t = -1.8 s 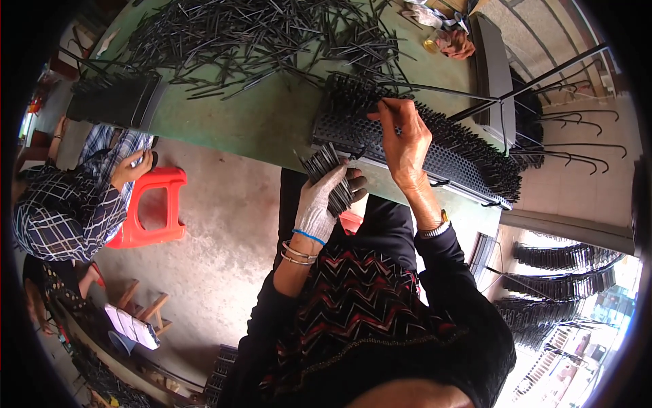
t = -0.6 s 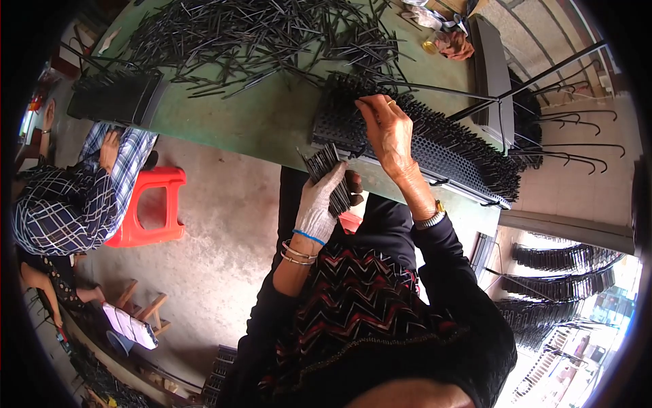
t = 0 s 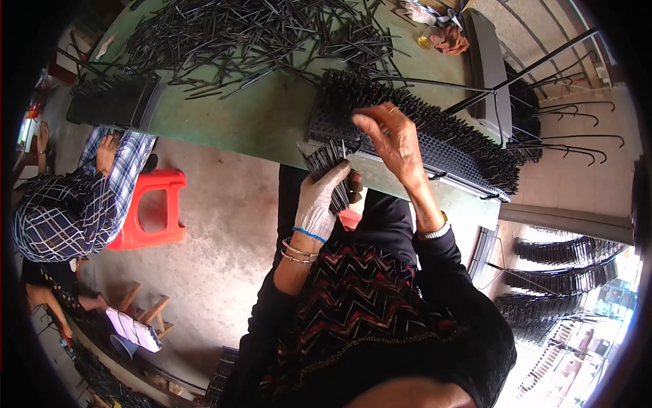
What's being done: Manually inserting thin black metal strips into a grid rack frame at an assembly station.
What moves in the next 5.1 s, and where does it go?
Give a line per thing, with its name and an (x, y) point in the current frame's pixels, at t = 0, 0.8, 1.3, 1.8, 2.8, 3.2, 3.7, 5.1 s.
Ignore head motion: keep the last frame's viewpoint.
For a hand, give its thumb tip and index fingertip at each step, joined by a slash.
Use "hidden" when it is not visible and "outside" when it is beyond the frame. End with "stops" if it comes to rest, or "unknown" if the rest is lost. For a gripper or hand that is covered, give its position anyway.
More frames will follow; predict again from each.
bundle of thin black metal strips: (330, 169) (332, 169) (340, 170) (341, 174) (348, 178) (350, 179) (345, 174) (358, 177)
left hand: (343, 164)/(349, 166) (348, 158)/(351, 156) (352, 161)/(357, 158) (355, 164)/(358, 166) (365, 171)/(370, 169) (369, 172)/(374, 171) (361, 161)/(364, 160) (376, 171)/(378, 173)
right hand: (359, 118)/(365, 106) (376, 135)/(372, 131) (395, 106)/(395, 102) (387, 107)/(384, 98) (368, 154)/(369, 153) (378, 156)/(376, 151) (405, 135)/(402, 129) (400, 111)/(400, 103)

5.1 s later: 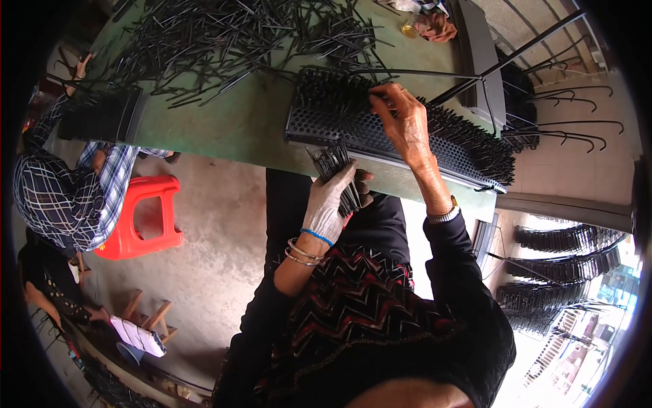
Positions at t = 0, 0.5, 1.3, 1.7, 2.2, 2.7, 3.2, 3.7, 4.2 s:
bundle of thin black metal strips: (336, 171) (334, 170) (332, 170) (339, 167) (348, 168) (347, 162) (340, 161) stops
left hand: (354, 163)/(357, 166) (350, 164)/(356, 165) (347, 164)/(352, 166) (355, 162)/(358, 165) (368, 166)/(373, 166) (365, 162)/(368, 162) (355, 157)/(360, 159) (357, 161)/(361, 164) (355, 163)/(359, 166)
right hand: (375, 99)/(375, 91) (366, 103)/(366, 95) (368, 98)/(367, 88) (365, 103)/(364, 87) (365, 146)/(362, 143) (374, 134)/(373, 138) (401, 105)/(399, 101) (392, 105)/(391, 100) (374, 114)/(373, 98)

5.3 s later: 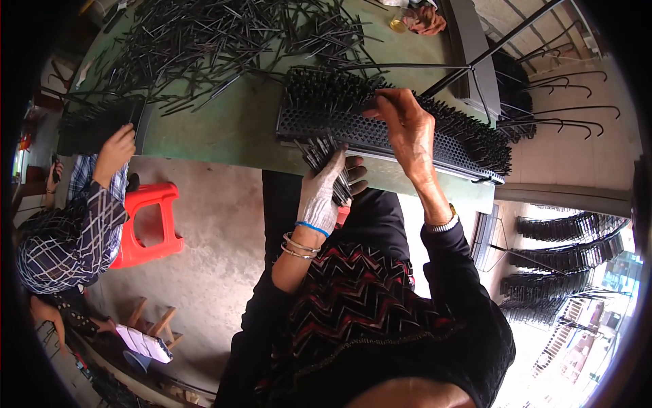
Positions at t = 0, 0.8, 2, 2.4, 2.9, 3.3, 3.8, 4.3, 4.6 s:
bundle of thin black metal strips: (327, 163) (327, 166) (332, 171) (332, 172) (333, 163) (334, 160) (336, 162) (337, 163) (345, 167)
left hand: (340, 150)/(345, 149) (340, 160)/(343, 161) (345, 162)/(349, 163) (349, 164)/(354, 162) (349, 153)/(353, 154) (350, 156)/(352, 158) (352, 158)/(355, 161) (352, 157)/(356, 159) (359, 162)/(366, 161)
right hand: (382, 100)/(379, 95) (361, 100)/(355, 93) (350, 98)/(353, 84) (347, 146)/(346, 139) (391, 106)/(392, 100) (381, 102)/(382, 98) (361, 110)/(360, 98) (358, 120)/(361, 101) (361, 143)/(360, 141)

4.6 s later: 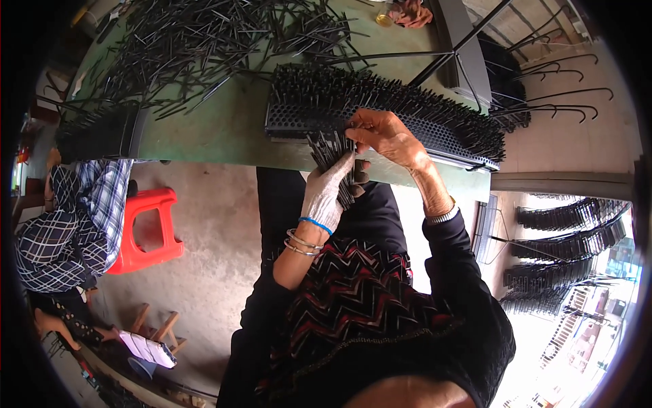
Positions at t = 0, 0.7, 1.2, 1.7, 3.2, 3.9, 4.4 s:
right hand: (348, 134)/(348, 132) (386, 89)/(388, 85) (380, 91)/(381, 86) (372, 98)/(372, 86) (379, 94)/(383, 89) (367, 103)/(368, 90) (367, 138)/(363, 138)

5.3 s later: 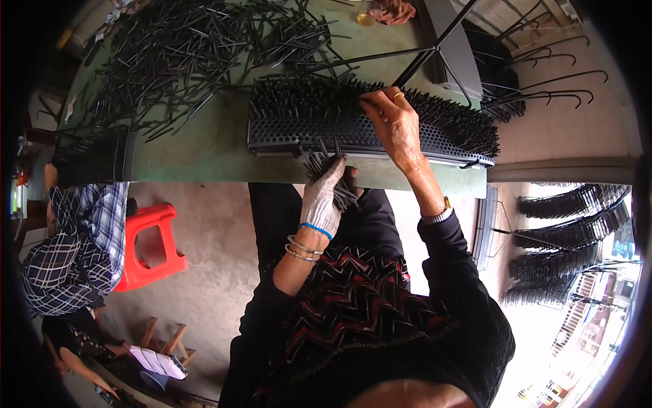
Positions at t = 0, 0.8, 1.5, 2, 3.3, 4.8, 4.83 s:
bundle of thin black metal strips: (328, 171) (328, 173) (333, 173) (331, 167) (202, 148) (326, 172) (326, 171)
left hand: (339, 158)/(344, 159) (337, 158)/(350, 161) (348, 160)/(356, 165) (346, 158)/(351, 160) (210, 129)/(211, 128) (349, 165)/(355, 171) (349, 164)/(355, 170)
right hand: (368, 104)/(366, 95) (366, 103)/(365, 90) (348, 142)/(349, 140) (353, 135)/(349, 134) (374, 100)/(375, 96) (353, 149)/(352, 151) (354, 147)/(352, 150)

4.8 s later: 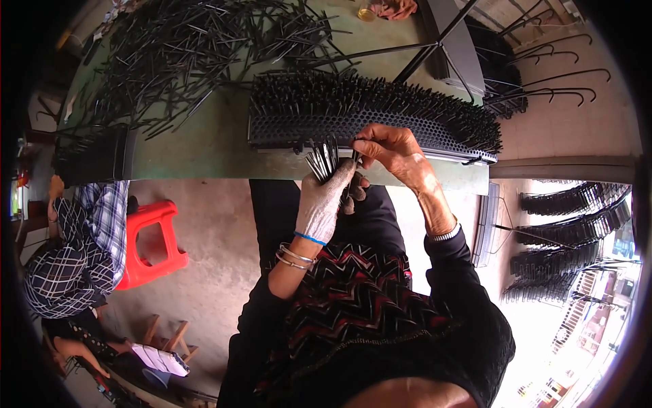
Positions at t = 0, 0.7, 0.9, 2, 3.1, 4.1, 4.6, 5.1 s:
bundle of thin black metal strips: (328, 168) (334, 157) (333, 159) (340, 163) (343, 163) (347, 163) (351, 167) (353, 171)
left hand: (351, 161)/(358, 167) (348, 147)/(358, 153) (346, 153)/(356, 156) (351, 157)/(360, 162) (354, 155)/(361, 158) (358, 158)/(366, 163) (363, 162)/(371, 165) (368, 165)/(376, 164)
right hand: (356, 144)/(354, 146) (397, 99)/(396, 96) (395, 98)/(395, 94) (375, 107)/(374, 95) (408, 102)/(407, 98) (386, 103)/(387, 94) (385, 102)/(390, 89) (374, 143)/(371, 143)

